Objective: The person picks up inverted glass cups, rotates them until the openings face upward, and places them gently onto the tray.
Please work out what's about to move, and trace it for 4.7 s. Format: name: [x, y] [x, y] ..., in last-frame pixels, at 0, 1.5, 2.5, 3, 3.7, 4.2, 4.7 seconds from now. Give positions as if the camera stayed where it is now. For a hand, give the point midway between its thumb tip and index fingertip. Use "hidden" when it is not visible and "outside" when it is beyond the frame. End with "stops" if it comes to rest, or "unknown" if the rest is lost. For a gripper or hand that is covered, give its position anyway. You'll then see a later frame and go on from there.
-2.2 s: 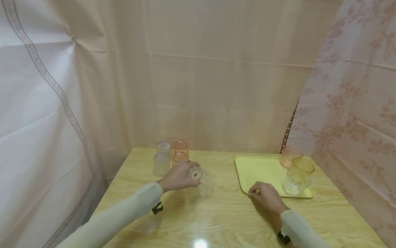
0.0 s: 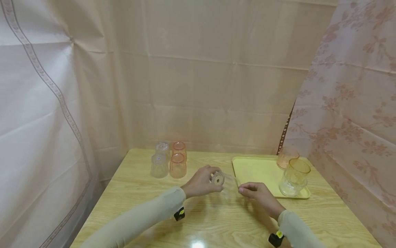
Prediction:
clear glass cup: [225, 183] [231, 179] [239, 173] [243, 172] [249, 169] [253, 169] [257, 169]
left hand: [224, 181] [221, 181] [223, 188] [226, 189] [232, 190] [235, 189] [238, 190]
right hand: [240, 188] [242, 179] [248, 174] [251, 173] [257, 170] [260, 169] [264, 169]

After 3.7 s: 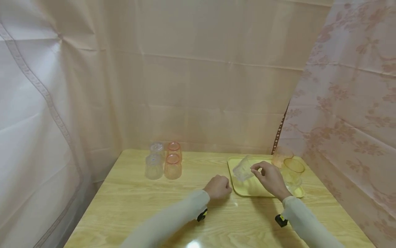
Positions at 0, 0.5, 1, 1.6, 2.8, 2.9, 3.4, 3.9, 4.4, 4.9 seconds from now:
clear glass cup: [244, 169] [248, 169] [252, 169] [258, 169] [268, 168] stops
right hand: [252, 171] [255, 170] [259, 170] [264, 169] [274, 169] [274, 169] [274, 169] [270, 169] [262, 174] [253, 184]

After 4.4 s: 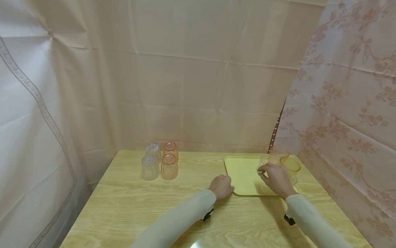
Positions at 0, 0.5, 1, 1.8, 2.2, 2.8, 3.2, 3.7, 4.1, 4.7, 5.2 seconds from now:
left hand: [231, 189] [231, 189] [231, 189] [228, 188] [218, 185] [197, 174] [184, 165] [176, 158] stops
right hand: [259, 173] [250, 183] [244, 191] [240, 195] stops

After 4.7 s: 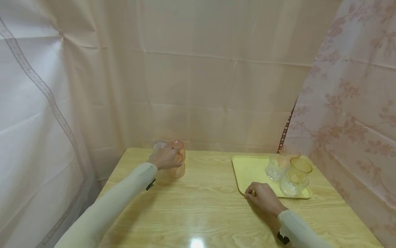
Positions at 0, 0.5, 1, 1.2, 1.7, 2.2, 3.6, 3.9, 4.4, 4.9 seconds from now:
pink glass cup: [177, 166] [177, 166] [177, 166] [177, 167] [179, 168] [185, 170] [202, 180] [205, 183] [210, 186] [216, 186]
left hand: [183, 156] [183, 156] [183, 157] [183, 158] [184, 159] [187, 163] [203, 171] [206, 174] [210, 177] [213, 178]

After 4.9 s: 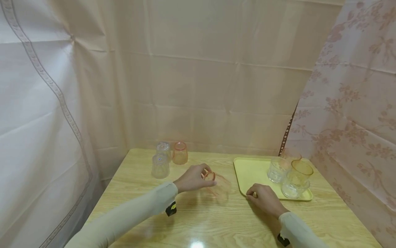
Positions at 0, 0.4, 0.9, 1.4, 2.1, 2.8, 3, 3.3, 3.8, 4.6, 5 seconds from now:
pink glass cup: [218, 186] [221, 186] [224, 186] [225, 185] [229, 183] [238, 173] [239, 171] [241, 168] [244, 163] [250, 156] [254, 153]
left hand: [215, 178] [217, 180] [218, 181] [218, 182] [221, 183] [222, 188] [225, 188] [228, 189] [236, 190] [240, 190] [241, 191]
right hand: [247, 196] [242, 194] [238, 192] [239, 188] [241, 184] [247, 176] [248, 173] [250, 171] [252, 166] [257, 158] [259, 154]

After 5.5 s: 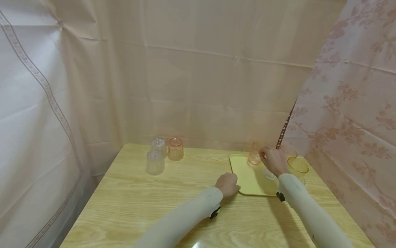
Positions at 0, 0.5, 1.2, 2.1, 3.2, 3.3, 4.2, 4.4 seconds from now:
right hand: [261, 154] [264, 156] [270, 157] [265, 155] [253, 166] [251, 168] [242, 185] [241, 187]

